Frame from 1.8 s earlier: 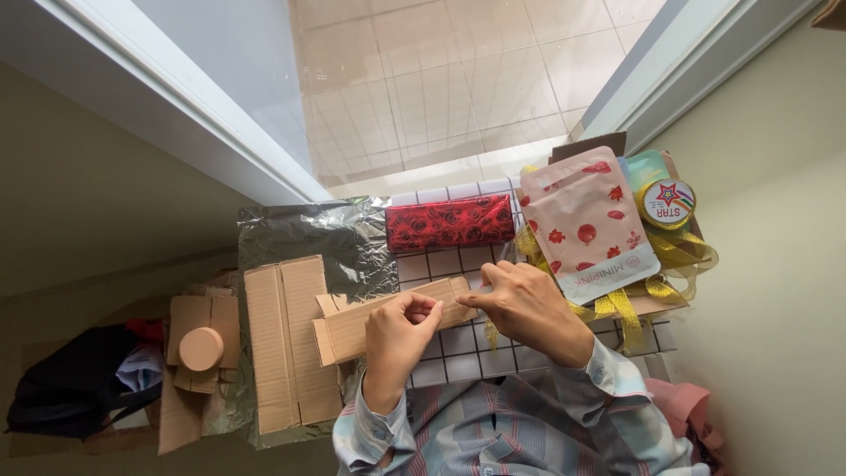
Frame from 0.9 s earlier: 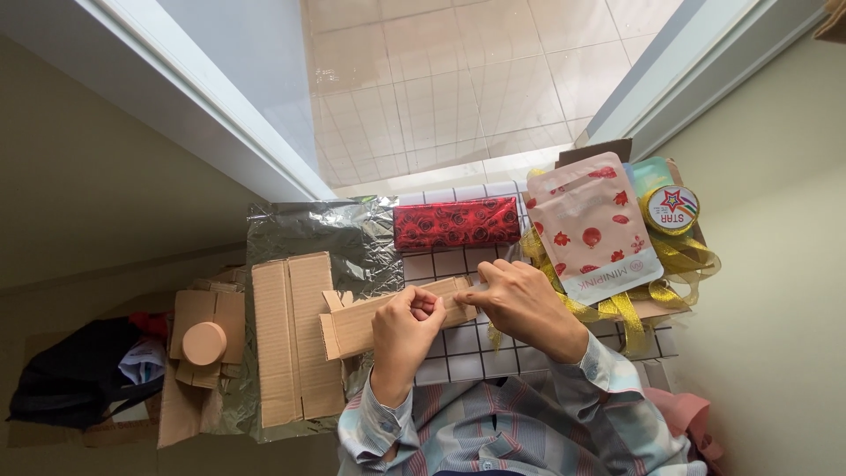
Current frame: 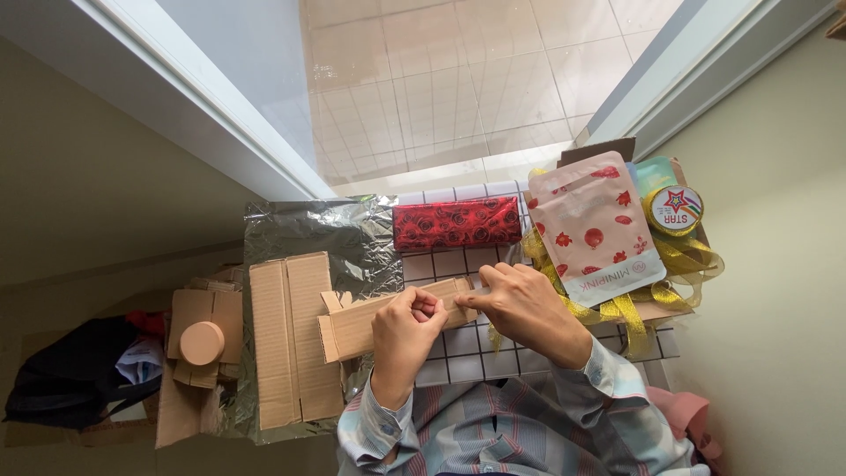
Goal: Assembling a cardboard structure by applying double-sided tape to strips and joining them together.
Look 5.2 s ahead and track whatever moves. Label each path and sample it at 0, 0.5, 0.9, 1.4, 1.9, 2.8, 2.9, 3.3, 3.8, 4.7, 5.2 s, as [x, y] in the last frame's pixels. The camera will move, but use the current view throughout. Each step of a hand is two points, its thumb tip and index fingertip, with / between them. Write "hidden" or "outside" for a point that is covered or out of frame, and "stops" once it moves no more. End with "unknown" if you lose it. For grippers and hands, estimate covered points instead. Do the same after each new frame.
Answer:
long narrow cardboard box: [393, 317] [392, 317] [393, 317] [394, 318] [394, 318] [391, 319] [392, 317] [384, 326] [375, 342] [404, 331] [433, 306]
roll of clear tape: hidden hidden hidden hidden hidden hidden hidden hidden [465, 315] [491, 316] [462, 284]
left hand: [438, 306]/[435, 308] [438, 309]/[435, 310] [438, 309]/[434, 309] [431, 311]/[420, 300] [463, 321]/[451, 295] [473, 336]/[453, 283] [477, 333]/[455, 276] [477, 331]/[458, 287] [465, 342]/[439, 299] [448, 350]/[417, 310] [441, 328]/[407, 293]
right hand: [480, 295]/[473, 310] [482, 295]/[472, 309] [482, 297]/[473, 310] [488, 295]/[456, 302] [487, 295]/[461, 302] [486, 300]/[461, 302] [488, 297]/[463, 302] [480, 302]/[465, 299] [471, 328]/[458, 318] [477, 339]/[496, 279] [497, 264]/[490, 259]

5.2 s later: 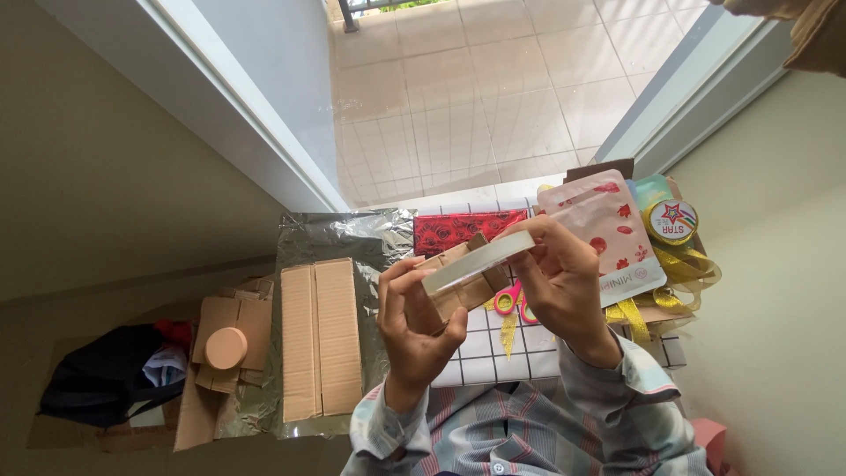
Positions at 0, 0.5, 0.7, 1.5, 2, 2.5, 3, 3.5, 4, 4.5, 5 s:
long narrow cardboard box: [452, 288] [440, 293] [431, 296] [399, 304] [418, 304] [416, 311] [417, 310] [413, 307] [410, 299] stops
roll of clear tape: [478, 263] [448, 248] [440, 251] [408, 266] [434, 273] [426, 286] [426, 286] [444, 276] [468, 288] [496, 286] [496, 279]
left hand: [459, 309]/[431, 276] [453, 308]/[430, 272] [441, 311]/[420, 272] [411, 327]/[387, 288] [434, 330]/[413, 292] [426, 334]/[422, 287] [434, 326]/[416, 284] [434, 319]/[418, 279] stops
right hand: [509, 245]/[503, 243] [483, 242]/[478, 246] [480, 246]/[474, 246] [442, 271]/[441, 267] [468, 278]/[460, 275] [462, 291]/[453, 284] [466, 280]/[453, 268] [484, 268]/[468, 261] [507, 277]/[507, 284] [529, 274]/[539, 289] [522, 270]/[534, 286]

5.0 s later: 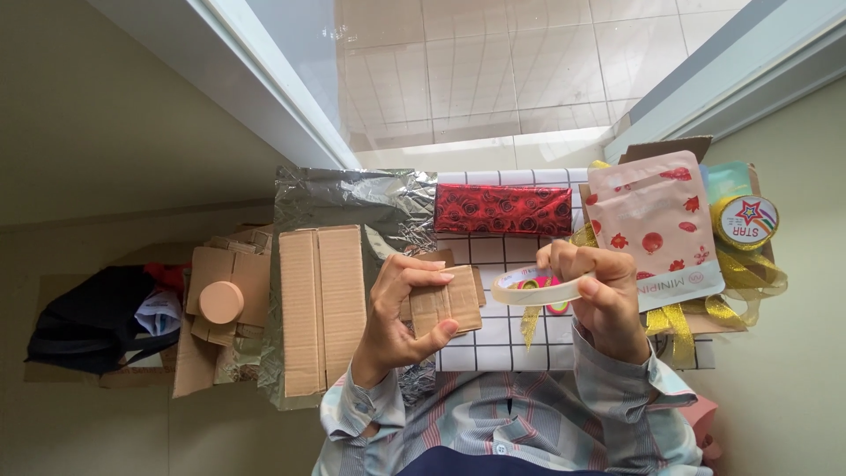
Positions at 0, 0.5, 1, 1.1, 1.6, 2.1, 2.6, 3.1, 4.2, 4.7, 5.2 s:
right hand: [580, 283]/[585, 296] [494, 297]/[485, 288] [475, 296]/[483, 296] [474, 297]/[486, 296] [488, 297]/[494, 298] [489, 298]/[497, 296] [494, 296]/[498, 294] [490, 299]/[493, 297] [487, 301]/[489, 295] [487, 302]/[489, 296] [496, 300]/[495, 295]

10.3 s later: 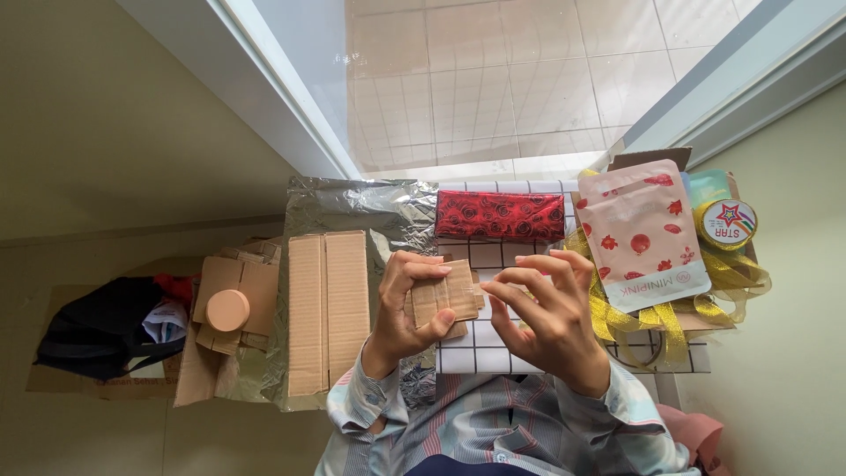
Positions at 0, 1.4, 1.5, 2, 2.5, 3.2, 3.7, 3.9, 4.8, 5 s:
long narrow cardboard box: [443, 295] [437, 303] [437, 300] [443, 296] [442, 294] [434, 323] [414, 320] [405, 306] [393, 258] [391, 255]
roll of clear tape: hidden hidden hidden hidden hidden [494, 273] [417, 287] [408, 289] [402, 270] [400, 272]
left hand: [456, 316]/[447, 274] [457, 315]/[448, 275] [457, 314]/[448, 276] [456, 316]/[447, 274] [455, 316]/[444, 273] [472, 353]/[428, 312] [427, 386]/[383, 327] [412, 364]/[386, 325] [404, 328]/[393, 317] [408, 325]/[393, 317]
right hand: [495, 294]/[485, 290] [453, 317]/[437, 295] [452, 319]/[436, 295] [474, 320]/[472, 291] [471, 320]/[471, 289] [480, 349]/[471, 299] [452, 360]/[437, 311] [445, 353]/[432, 311] [430, 326]/[425, 304] [428, 325]/[425, 304]

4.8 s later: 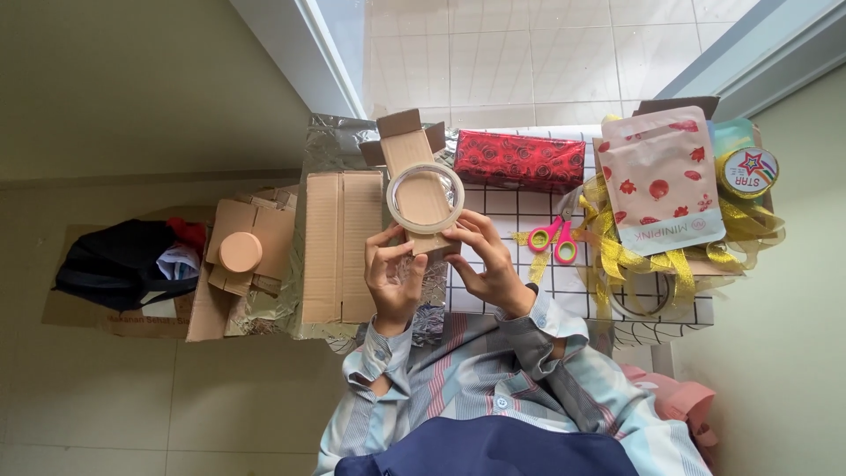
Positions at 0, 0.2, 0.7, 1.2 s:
roll of clear tape: [424, 198] [421, 202] [427, 219] [428, 223]

